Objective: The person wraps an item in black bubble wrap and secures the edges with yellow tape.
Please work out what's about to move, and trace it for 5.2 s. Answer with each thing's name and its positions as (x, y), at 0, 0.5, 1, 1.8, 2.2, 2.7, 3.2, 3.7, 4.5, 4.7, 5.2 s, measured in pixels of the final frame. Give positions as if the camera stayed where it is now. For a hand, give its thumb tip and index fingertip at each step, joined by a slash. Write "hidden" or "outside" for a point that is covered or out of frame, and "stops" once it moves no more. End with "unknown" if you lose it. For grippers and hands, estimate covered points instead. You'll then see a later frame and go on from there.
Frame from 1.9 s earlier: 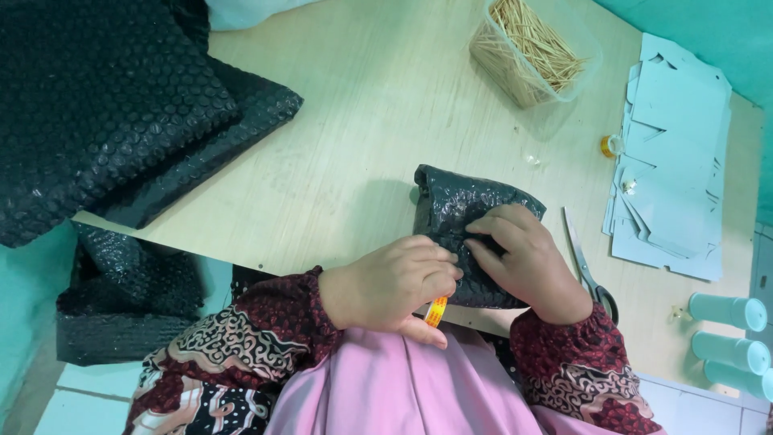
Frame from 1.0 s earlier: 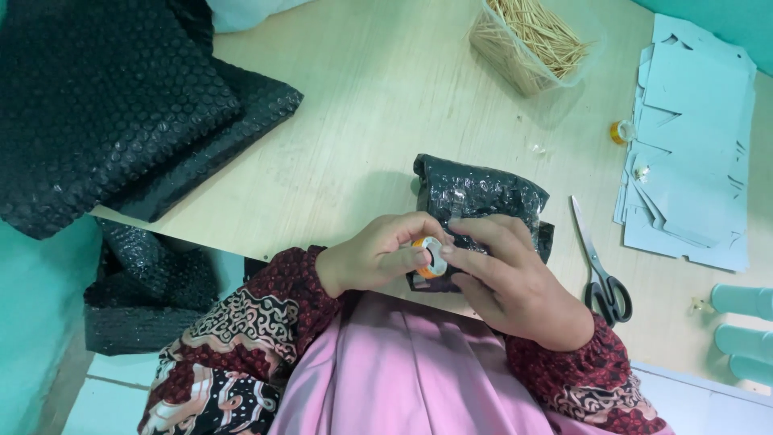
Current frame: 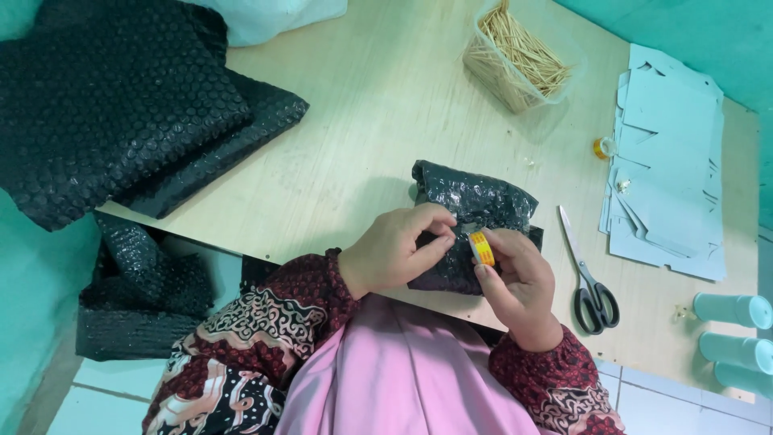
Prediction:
small yellow tape roll: (481, 249) (472, 255) (460, 255) (475, 278) (466, 263) (462, 258) (460, 257) (459, 256) (461, 259) (462, 259) (469, 263)
left hand: (449, 239)/(457, 221) (454, 230)/(462, 226) (458, 220)/(459, 221) (454, 221)/(450, 226) (453, 215)/(448, 221) (454, 207)/(440, 218) (445, 205)/(446, 183) (446, 227)/(461, 231) (444, 241)/(448, 224) (443, 243)/(444, 227) (431, 237)/(444, 229)
right hand: (480, 266)/(487, 232) (470, 274)/(475, 239) (456, 266)/(463, 259) (473, 275)/(484, 284) (463, 266)/(463, 248) (456, 261)/(461, 237) (454, 260)/(460, 236) (452, 257)/(461, 235) (451, 261)/(457, 236) (444, 275)/(464, 241) (465, 280)/(473, 259)

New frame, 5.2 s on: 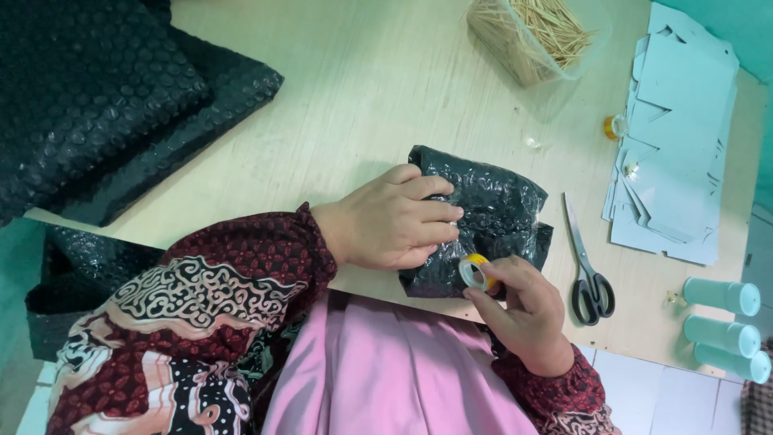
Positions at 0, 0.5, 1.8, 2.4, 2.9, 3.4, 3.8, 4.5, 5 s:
small yellow tape roll: (477, 273) (484, 267) (477, 279) (470, 282) (469, 286) (471, 278) (479, 270) (485, 271) (472, 242)
black-handled scissors: (585, 266) (585, 266) (585, 266) (585, 266) (585, 266) (585, 266) (581, 262) (580, 279) (569, 314)
left hand: (436, 243)/(450, 234) (437, 243)/(431, 234) (446, 246)/(422, 239) (434, 255)/(437, 244) (426, 238)/(467, 226) (427, 268)/(453, 249) (430, 273)/(460, 242) (469, 275)/(496, 277) (476, 262)/(491, 224)
right hand: (470, 289)/(482, 269) (494, 284)/(502, 266) (485, 271)/(485, 264) (474, 293)/(478, 265) (461, 308)/(487, 282) (478, 315)/(496, 281) (595, 304)/(603, 285) (588, 316)/(592, 300) (572, 350)/(600, 319)

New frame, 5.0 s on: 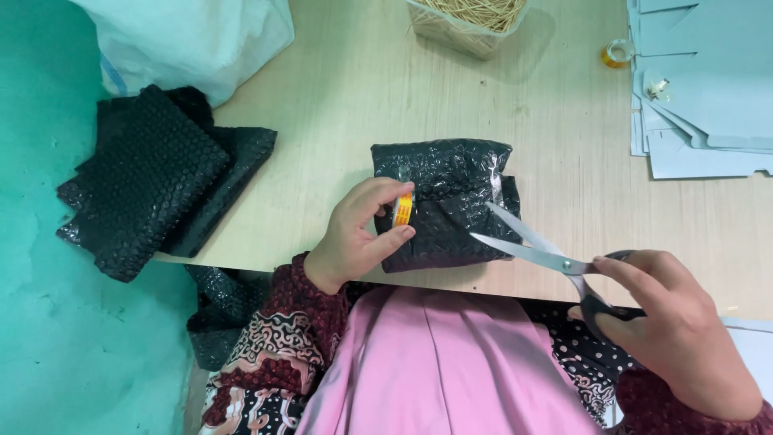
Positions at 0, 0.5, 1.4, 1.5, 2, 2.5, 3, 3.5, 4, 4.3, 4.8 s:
small yellow tape roll: (402, 209) (408, 214) (374, 204) (368, 212) (427, 298) (541, 343) (584, 349) (582, 346) (580, 342) (583, 333) (593, 344)
black-handled scissors: (568, 266) (500, 253) (540, 245) (578, 226) (580, 204) (591, 209) stops
left hand: (411, 225)/(412, 188) (419, 236)/(415, 194) (379, 228)/(375, 183) (370, 237)/(368, 192) (409, 317)/(438, 263) (541, 334)/(544, 310) (579, 355)/(591, 346) (578, 357)/(573, 351) (573, 343)/(573, 336) (578, 358)/(570, 355) (598, 348)/(596, 334)
right hand: (582, 305)/(595, 262) (543, 283)/(537, 247) (556, 277)/(573, 249) (583, 265)/(609, 241) (592, 244)/(597, 224) (520, 347)/(541, 331) (552, 361)/(587, 337) (551, 356)/(582, 330) (550, 354)/(581, 326) (562, 342)/(592, 319) (570, 356)/(598, 321)

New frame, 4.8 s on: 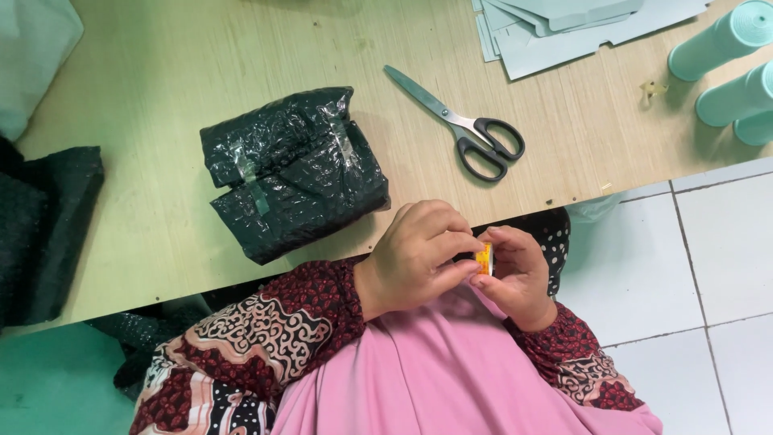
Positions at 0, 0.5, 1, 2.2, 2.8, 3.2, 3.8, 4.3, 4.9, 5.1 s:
small yellow tape roll: (484, 259) (522, 256) (569, 222) (581, 217) stops
left hand: (482, 262)/(478, 248) (528, 237)/(526, 231) (571, 191)/(566, 191) (241, 246)/(240, 226) (239, 202)/(246, 178) (245, 202)/(239, 188) (242, 198)/(261, 180) (242, 230)/(259, 194) stops
right hand: (474, 277)/(491, 234) (510, 270)/(517, 238) (571, 224)/(559, 214) (426, 278)/(423, 261) (288, 259)/(265, 205) (276, 246)/(265, 199) (252, 161)/(256, 163) (261, 153)/(263, 156) (279, 148)/(277, 131) (268, 136)/(260, 132)

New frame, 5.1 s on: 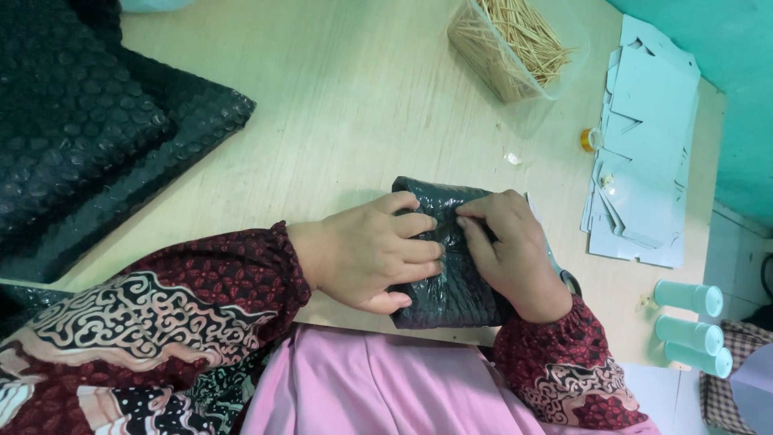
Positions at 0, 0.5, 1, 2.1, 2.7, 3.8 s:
black bubble-wrapped package: (453, 254) (455, 253) (464, 257) (491, 266) (481, 265) (491, 271)
left hand: (412, 300)/(432, 266) (414, 294)/(433, 264) (410, 299)/(434, 265) (494, 275)/(473, 235) (476, 250)/(464, 236) (409, 341)/(457, 277)
right hand: (462, 218)/(458, 211) (443, 303)/(443, 224) (438, 351)/(445, 264) (486, 260)/(497, 261) (528, 329)/(525, 277) (491, 332)/(499, 254)

